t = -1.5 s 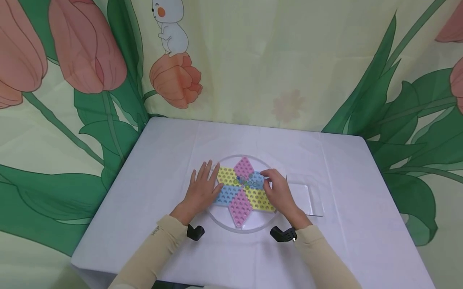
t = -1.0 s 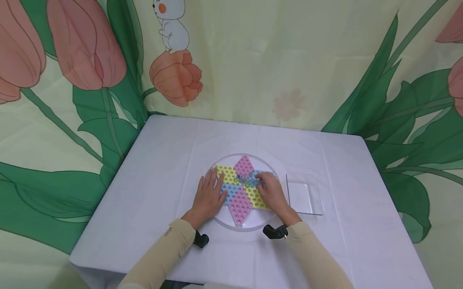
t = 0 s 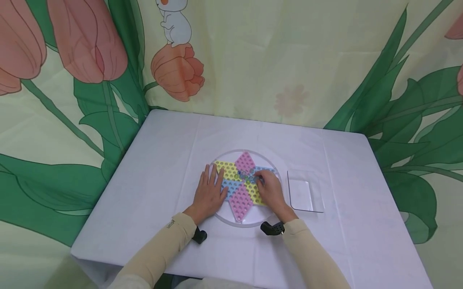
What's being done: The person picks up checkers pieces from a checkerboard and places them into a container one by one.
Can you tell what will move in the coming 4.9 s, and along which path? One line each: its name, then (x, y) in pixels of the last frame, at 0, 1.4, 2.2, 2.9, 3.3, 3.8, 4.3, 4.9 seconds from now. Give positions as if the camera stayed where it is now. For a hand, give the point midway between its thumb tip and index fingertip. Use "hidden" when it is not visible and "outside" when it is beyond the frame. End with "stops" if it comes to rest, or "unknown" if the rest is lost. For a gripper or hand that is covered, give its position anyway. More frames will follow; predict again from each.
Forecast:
clear glass marble: (255, 176) (294, 169) (290, 181) hidden hidden hidden hidden hidden
right hand: (258, 178) (299, 168) (294, 182) (291, 170) (281, 167) (269, 167) (259, 172) (253, 177)

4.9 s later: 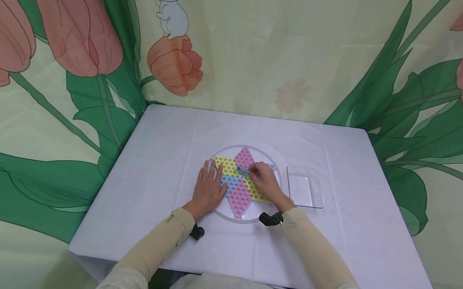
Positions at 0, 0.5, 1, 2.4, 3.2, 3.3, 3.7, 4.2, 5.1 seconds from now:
green glass marble: (247, 173) (248, 172) (251, 170) (274, 164) (289, 169) (289, 170) (290, 172) (289, 176) hidden
right hand: (253, 173) (251, 173) (253, 171) (278, 163) (292, 169) (293, 170) (294, 172) (293, 176) (295, 171)

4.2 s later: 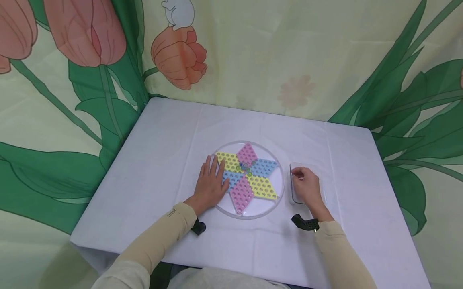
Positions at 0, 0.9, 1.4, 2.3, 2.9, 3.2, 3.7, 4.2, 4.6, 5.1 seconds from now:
right hand: (296, 174) (299, 169) (284, 157) (264, 159) (256, 163) (253, 168) (251, 171) stops

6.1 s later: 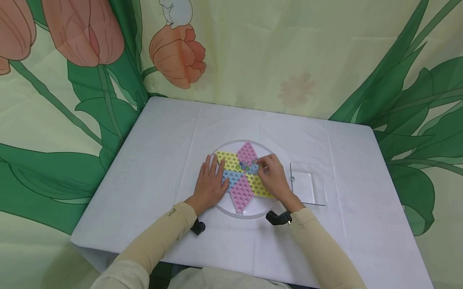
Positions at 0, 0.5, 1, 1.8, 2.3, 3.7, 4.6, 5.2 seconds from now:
yellow glass marble: (258, 164) (267, 162) (279, 162) (297, 165) (297, 171) (297, 176) hidden hidden
right hand: (261, 167) (269, 163) (283, 162) (302, 166) (301, 173) (299, 177) (289, 159) (274, 159)

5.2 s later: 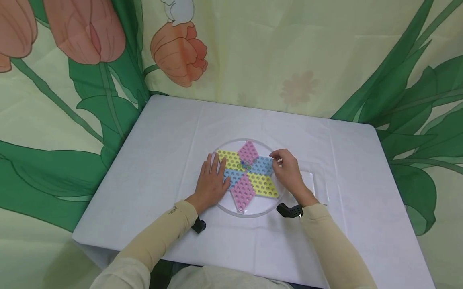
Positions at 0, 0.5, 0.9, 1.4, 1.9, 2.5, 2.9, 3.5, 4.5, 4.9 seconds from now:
blue glass marble: hidden (256, 161) (256, 161) (256, 161) (256, 161) (255, 159) (255, 159) (261, 159) (270, 156) (277, 157)
right hand: (275, 158) (266, 158) (264, 159) (263, 160) (262, 161) (256, 158) (256, 159) (262, 159) (273, 157) (280, 158)

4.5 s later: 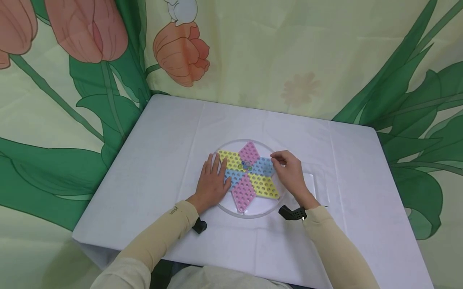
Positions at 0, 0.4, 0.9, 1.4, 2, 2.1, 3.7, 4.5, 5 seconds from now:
blue glass marble: (272, 157) (279, 158) (291, 161) (298, 164) (300, 172) (300, 173) (297, 183) hidden hidden
right hand: (275, 158) (282, 159) (295, 160) (302, 163) (304, 172) (304, 173) (303, 188) (300, 171) (285, 164)

